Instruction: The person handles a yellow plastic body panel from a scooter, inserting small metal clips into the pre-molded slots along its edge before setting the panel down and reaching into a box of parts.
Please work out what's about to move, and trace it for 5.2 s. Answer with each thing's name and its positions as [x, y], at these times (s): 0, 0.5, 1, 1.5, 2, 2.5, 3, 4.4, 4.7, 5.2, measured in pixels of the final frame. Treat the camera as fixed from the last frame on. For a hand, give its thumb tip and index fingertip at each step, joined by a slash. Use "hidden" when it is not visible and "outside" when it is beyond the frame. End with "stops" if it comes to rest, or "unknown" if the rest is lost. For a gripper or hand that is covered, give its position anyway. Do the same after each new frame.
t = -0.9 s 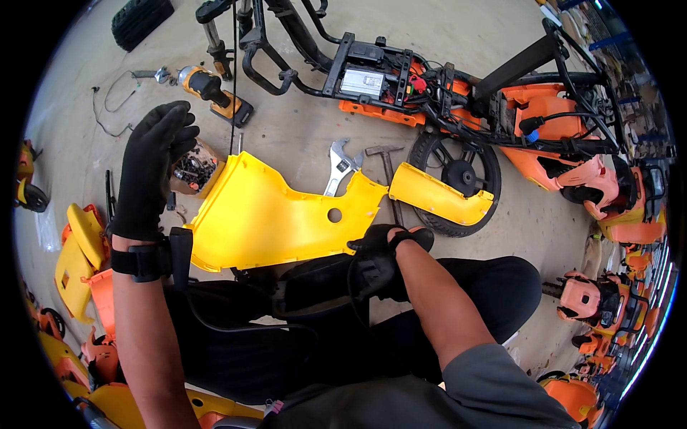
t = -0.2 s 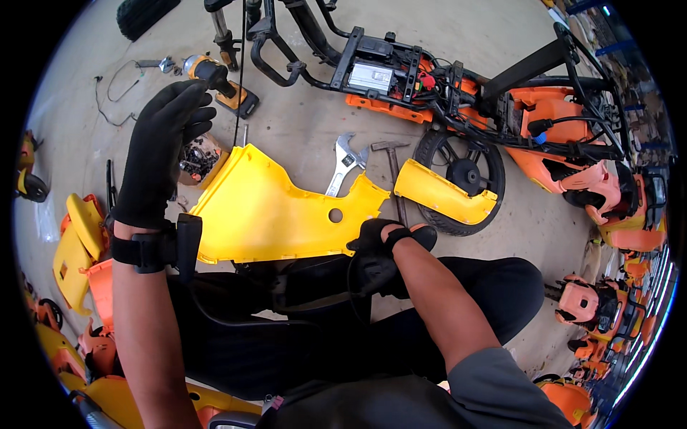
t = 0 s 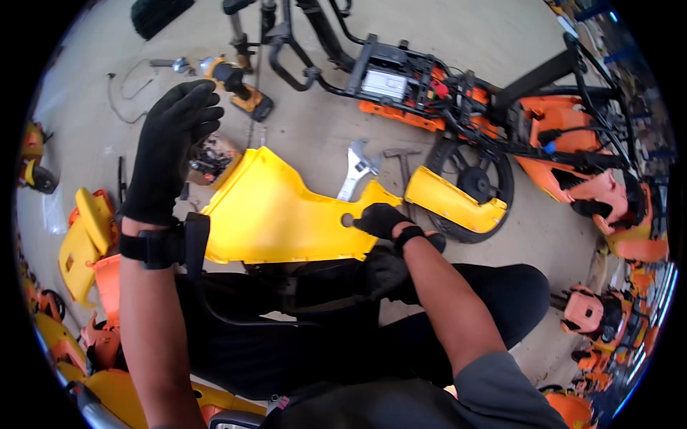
left hand: [193, 93]/[211, 83] [171, 130]/[171, 129] [204, 148]/[202, 150] [212, 163]/[211, 163] [236, 160]/[233, 156] [240, 162]/[234, 164] [229, 159]/[230, 153] [216, 146]/[216, 147] [200, 156]/[197, 157] [199, 158]/[199, 161]
right hand: [354, 224]/[364, 221] [407, 162]/[406, 150] [398, 249]/[383, 240] [372, 225]/[365, 210] [372, 225]/[364, 208] [380, 235]/[365, 230] [355, 277]/[348, 250] [366, 278]/[360, 261] [369, 281]/[367, 263] [379, 274]/[376, 264]

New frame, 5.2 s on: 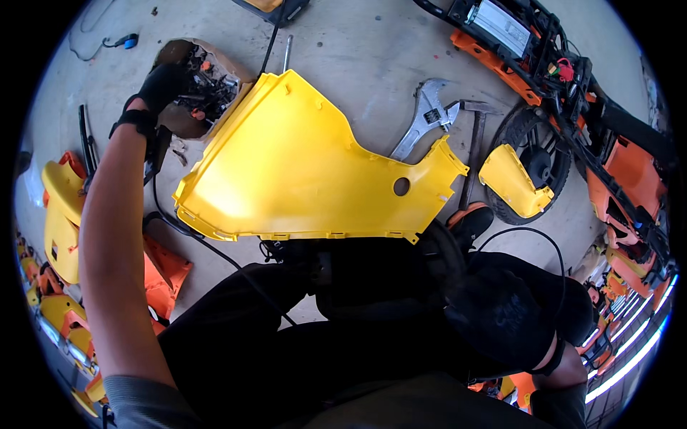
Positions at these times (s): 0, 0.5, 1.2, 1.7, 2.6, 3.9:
cardboard box of small parts: [202, 90] [201, 88] [215, 83] [217, 84] [212, 88] [213, 88]
left hand: [183, 80]/[184, 83] [188, 80]/[187, 84] [194, 68]/[194, 67] [192, 76]/[193, 79] [198, 77]/[197, 72] [213, 61]/[209, 58]
right hand: [459, 316]/[458, 303] [459, 317]/[461, 305] [454, 314]/[448, 300] [458, 312]/[455, 297] [454, 309]/[454, 293] [451, 307]/[449, 292]

